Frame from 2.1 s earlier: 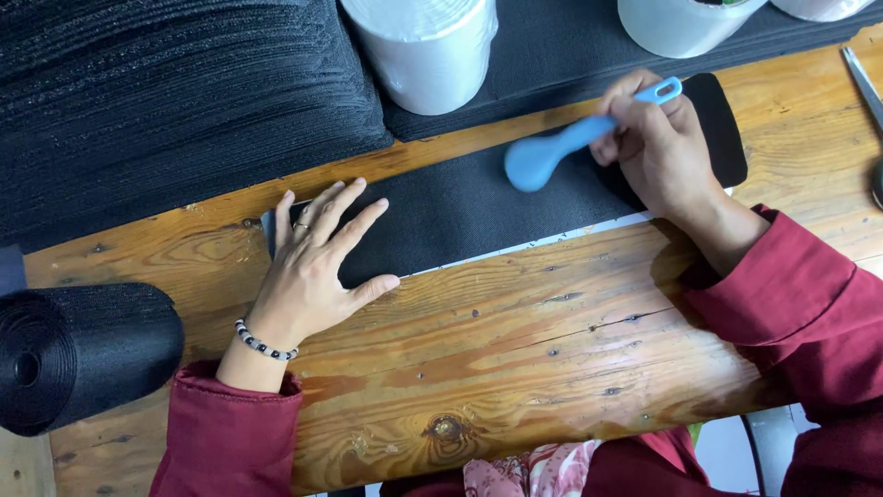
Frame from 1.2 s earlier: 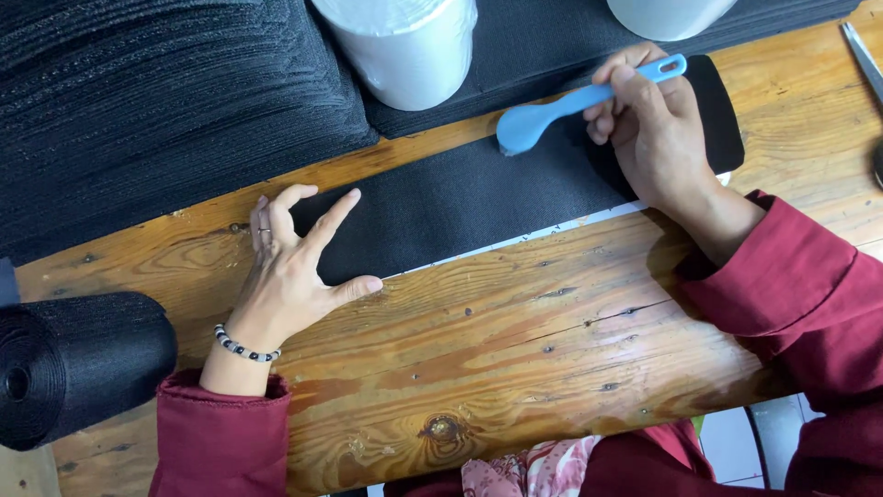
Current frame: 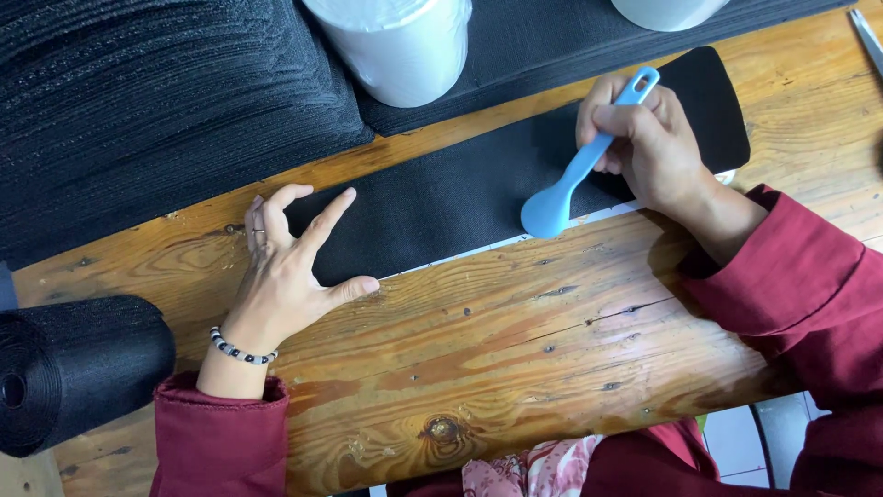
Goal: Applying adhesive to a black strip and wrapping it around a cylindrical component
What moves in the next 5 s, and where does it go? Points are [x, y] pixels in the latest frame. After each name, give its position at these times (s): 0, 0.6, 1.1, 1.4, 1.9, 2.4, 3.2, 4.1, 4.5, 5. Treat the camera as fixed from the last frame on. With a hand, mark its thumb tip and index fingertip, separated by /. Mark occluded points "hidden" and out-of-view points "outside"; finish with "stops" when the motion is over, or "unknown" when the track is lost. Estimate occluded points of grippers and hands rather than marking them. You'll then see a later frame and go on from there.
blue plastic brush: [584, 162] [558, 127] [553, 123] [560, 152] [582, 138] [565, 147] [551, 120] [550, 117] [547, 163] [545, 161]
black fabric strip: [508, 179] [509, 180] [510, 182] [512, 180] [516, 178] [545, 173] [541, 179] stops
left hand: [376, 283]/[350, 195] [376, 284]/[351, 194] [376, 284]/[351, 194] [371, 283]/[350, 195] [376, 282]/[360, 203] [399, 277]/[375, 193] [386, 282]/[370, 202] stops
right hand: [597, 117]/[591, 141] [587, 87]/[572, 103] [587, 87]/[570, 100] [581, 108]/[569, 134] [597, 85]/[589, 119] [583, 101]/[571, 127] [590, 97]/[571, 100] [588, 97]/[568, 96] [578, 122]/[556, 144] [573, 123]/[552, 141]

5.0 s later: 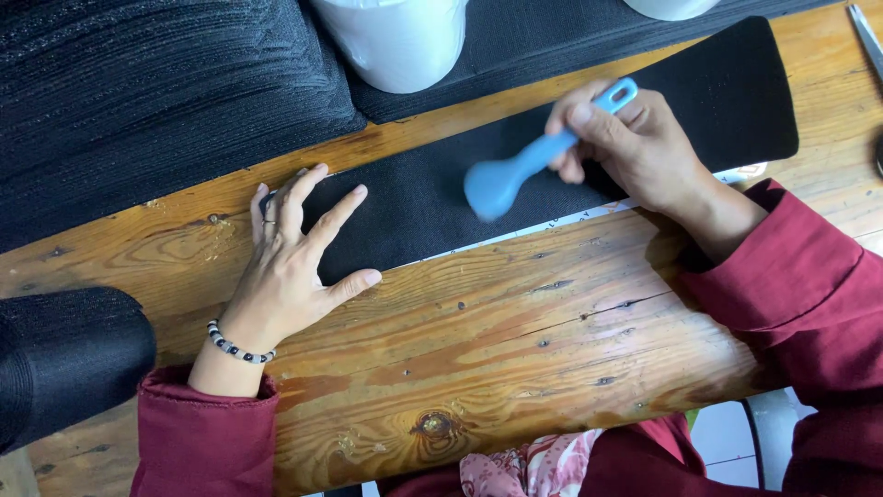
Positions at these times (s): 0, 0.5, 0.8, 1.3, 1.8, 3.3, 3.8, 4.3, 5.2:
blue plastic brush: [544, 152] [527, 135] [535, 110] [545, 102] [543, 146] [534, 137] [522, 137] [516, 118] [505, 106]
black fabric strip: [538, 171] [543, 168] [543, 168] [545, 165] [547, 163] [565, 163] [569, 164] [578, 155] [595, 143]
white printed adhesive backing sheet: hidden hidden hidden [557, 226] [540, 210] [560, 228] [560, 227] [782, 103] [823, 83]
left hand: [378, 275]/[362, 192] [387, 275]/[370, 192] [374, 276]/[351, 185] [340, 264]/[313, 181] [332, 262]/[302, 184] [365, 272]/[331, 185] [375, 272]/[338, 184] [386, 269]/[348, 183] [409, 259]/[371, 170]
right hand: [574, 113]/[551, 132] [561, 105]/[537, 118] [579, 75]/[553, 90] [594, 69]/[564, 81] [577, 87]/[551, 126] [570, 99]/[546, 118] [560, 111]/[536, 118] [555, 94]/[533, 101] [535, 67]/[517, 84]

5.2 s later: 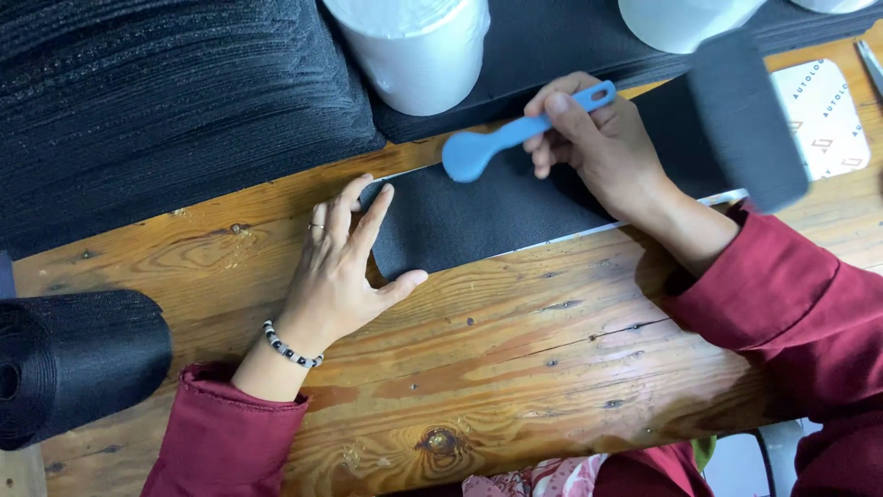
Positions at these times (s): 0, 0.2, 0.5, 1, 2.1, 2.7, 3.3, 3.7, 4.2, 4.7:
blue plastic brush: [520, 131] [524, 187] [509, 188] [495, 203] [460, 170] [453, 215] [434, 181] [425, 190] [421, 224] [417, 228]
black fabric strip: [607, 168] [614, 169] [609, 166] [598, 184] [568, 201] [568, 207] [557, 206] [550, 206] [545, 207] [542, 209]
white printed adhesive backing sheet: [817, 121] [813, 127] [707, 156] stops
left hand: [423, 275]/[390, 188] [423, 278]/[390, 191] [423, 278]/[389, 192] [423, 277]/[389, 191] [424, 278]/[386, 191] [424, 281]/[387, 192] [427, 283]/[356, 178] [427, 288]/[356, 180] [427, 287]/[345, 175] [427, 284]/[351, 178]
right hand: [550, 96]/[532, 112] [537, 138]/[527, 172] [551, 110]/[526, 115] [507, 159]/[495, 191] [485, 152]/[469, 161] [470, 184]/[452, 201] [463, 171]/[440, 168] [452, 180]/[428, 177] [443, 198]/[430, 210] [440, 209]/[423, 214]

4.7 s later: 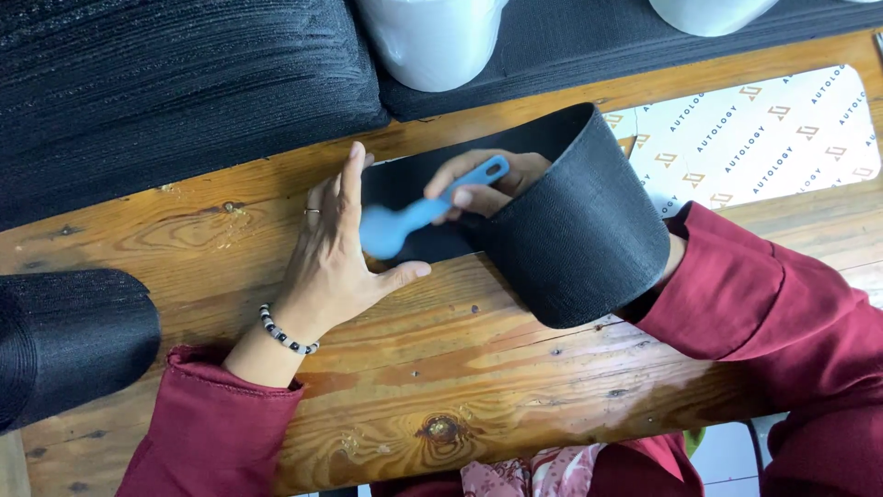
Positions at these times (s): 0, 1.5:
blue plastic brush: [428, 210] [438, 181]
left hand: [431, 269]/[355, 155] [424, 264]/[337, 150]
right hand: [454, 190]/[433, 196] [468, 152]/[442, 167]

